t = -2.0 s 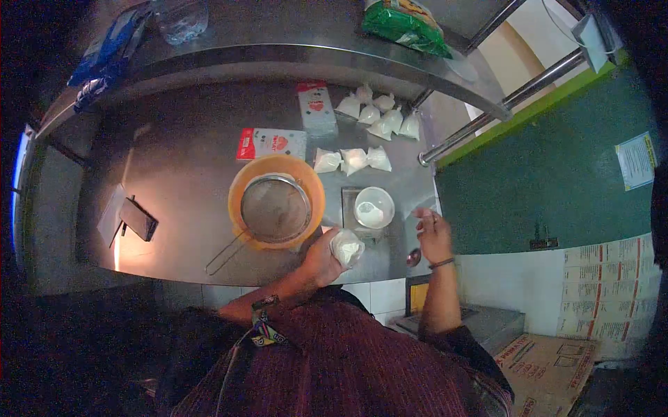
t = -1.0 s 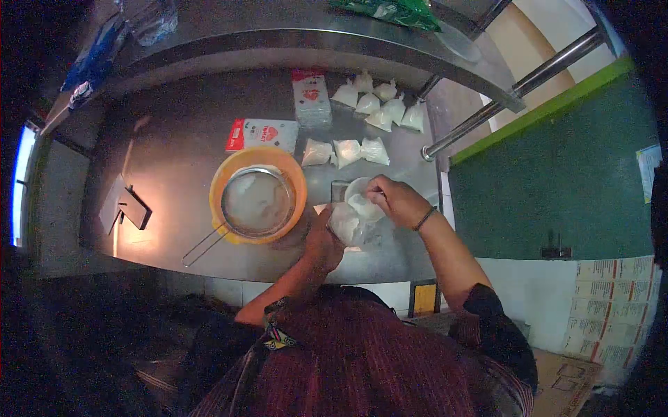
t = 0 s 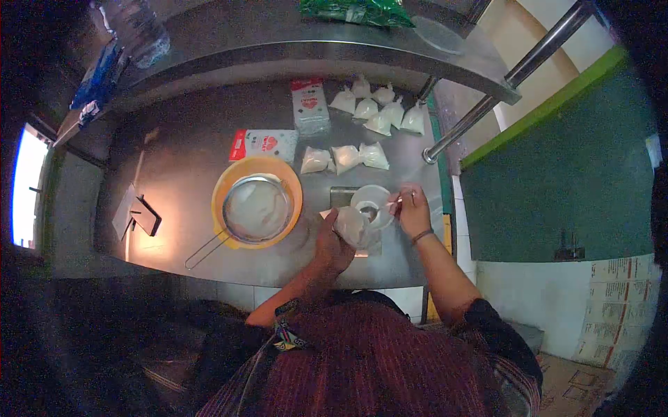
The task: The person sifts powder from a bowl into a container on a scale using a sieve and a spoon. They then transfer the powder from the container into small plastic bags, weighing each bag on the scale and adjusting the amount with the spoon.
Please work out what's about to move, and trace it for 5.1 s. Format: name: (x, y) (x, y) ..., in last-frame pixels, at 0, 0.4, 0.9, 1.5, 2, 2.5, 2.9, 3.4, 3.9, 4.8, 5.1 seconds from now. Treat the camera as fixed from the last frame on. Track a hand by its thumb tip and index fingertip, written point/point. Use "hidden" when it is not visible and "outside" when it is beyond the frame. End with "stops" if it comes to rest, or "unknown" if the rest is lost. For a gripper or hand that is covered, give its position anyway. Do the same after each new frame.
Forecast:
small clear plastic bag of white powder: (353, 227) (347, 226) (348, 220) (346, 226) (342, 216) (342, 206) (330, 211) (317, 221) (310, 237) (332, 250) (323, 249)
metal spoon: (386, 205) (401, 203) (392, 219) (390, 220) (411, 212) (392, 234) (319, 261) (259, 284) (224, 319) (275, 374) (275, 374)
left hand: (336, 206)/(352, 204) (327, 208)/(346, 204) (329, 203)/(350, 198) (328, 208)/(348, 203) (327, 201)/(349, 198) (326, 190)/(347, 184) (322, 196)/(341, 193) (303, 199)/(321, 196) (297, 210)/(316, 210) (315, 233)/(332, 230) (303, 236)/(321, 230)
right hand: (403, 186)/(397, 184) (420, 198)/(415, 195) (405, 218)/(397, 217) (411, 218)/(409, 212) (437, 210)/(434, 203) (428, 214)/(423, 208) (371, 248)/(363, 241) (358, 264)/(351, 254) (356, 299)/(353, 286) (364, 253)/(364, 255) (343, 249)/(350, 251)

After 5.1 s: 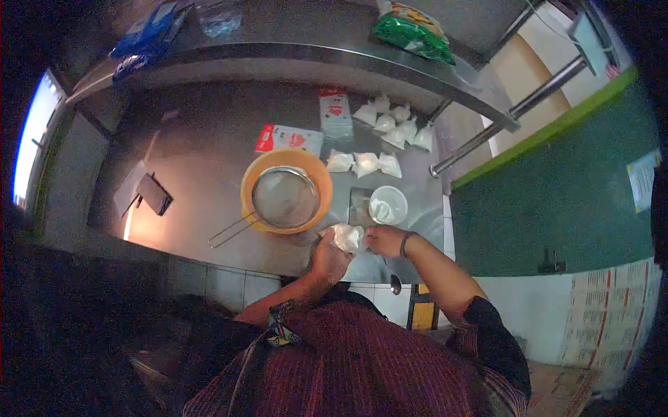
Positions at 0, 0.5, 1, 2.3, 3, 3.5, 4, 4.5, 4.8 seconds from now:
metal spoon: (394, 276) (394, 276) (394, 276) (443, 206) (224, 208) (202, 218) (227, 213) (236, 192) (231, 186)
translucent plastic measuring cup: (387, 205) (387, 205) (387, 205) (370, 191) (261, 178) (259, 177) (263, 173) (272, 180) (277, 179)
left hand: (330, 226)/(345, 223) (338, 241)/(334, 238) (341, 239)/(344, 219) (350, 183)/(347, 171) (240, 185)/(234, 174) (235, 181)/(230, 175) (239, 173)/(234, 171) (249, 178)/(248, 171) (256, 169)/(256, 159)
right hand: (366, 240)/(370, 244) (367, 232)/(366, 228) (366, 226)/(367, 228) (414, 234)/(405, 223) (283, 233)/(274, 221) (275, 233)/(266, 221) (281, 234)/(273, 221) (291, 210)/(282, 195) (298, 186)/(291, 175)

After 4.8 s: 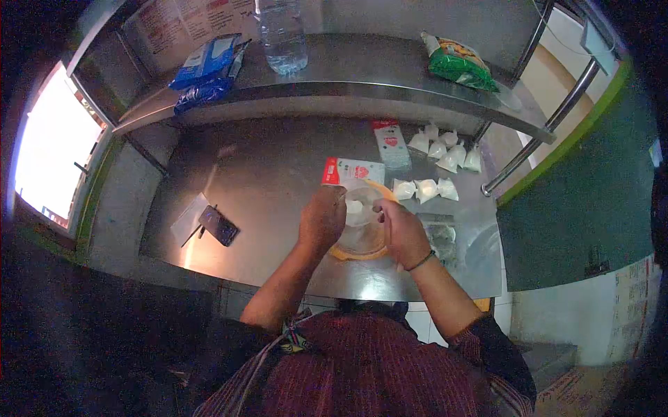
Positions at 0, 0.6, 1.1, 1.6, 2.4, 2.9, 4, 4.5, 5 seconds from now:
metal spoon: (373, 208) (386, 219) (415, 233) (459, 256) (441, 265) (382, 219) (367, 227) (379, 227) (387, 218)
translucent plastic measuring cup: (360, 207) (368, 210) (374, 213) (385, 214) (380, 215) (365, 206) (353, 195) (355, 196) (353, 203)
left hand: (341, 199)/(340, 190) (350, 207)/(346, 197) (356, 209)/(352, 201) (368, 209)/(364, 201) (364, 209)/(360, 202) (338, 201)/(336, 195) (329, 199)/(329, 191) (325, 203)/(323, 199) (327, 210)/(324, 205)
right hand: (385, 212)/(377, 203) (406, 215)/(401, 207) (446, 232)/(441, 223) (489, 260)/(485, 252) (451, 275)/(447, 267) (405, 241)/(398, 234) (371, 250)/(366, 242) (415, 222)/(405, 218) (414, 213)/(411, 206)

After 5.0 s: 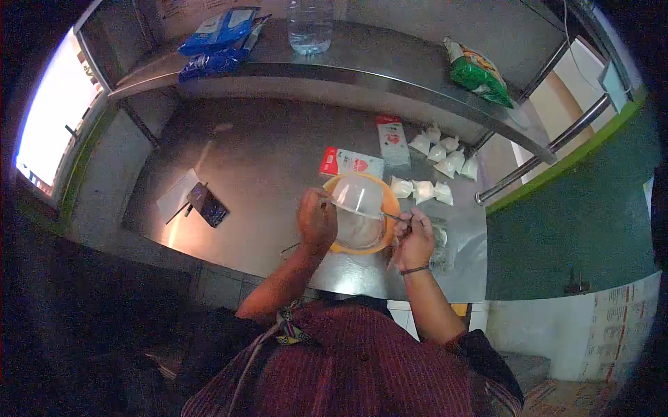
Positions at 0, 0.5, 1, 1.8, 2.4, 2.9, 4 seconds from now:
metal spoon: (388, 215) (387, 212) (387, 212) (384, 215) (390, 235) (450, 272) (379, 231)
left hand: (329, 200)/(327, 195) (327, 200)/(325, 195) (326, 198)/(326, 193) (331, 195)/(327, 191) (330, 188)/(326, 183) (343, 191)/(339, 185) (339, 193)/(334, 190)
right hand: (416, 213)/(412, 205) (414, 210)/(411, 201) (414, 210)/(410, 202) (413, 213)/(410, 207) (426, 236)/(424, 229) (477, 283)/(472, 277) (414, 232)/(410, 225)

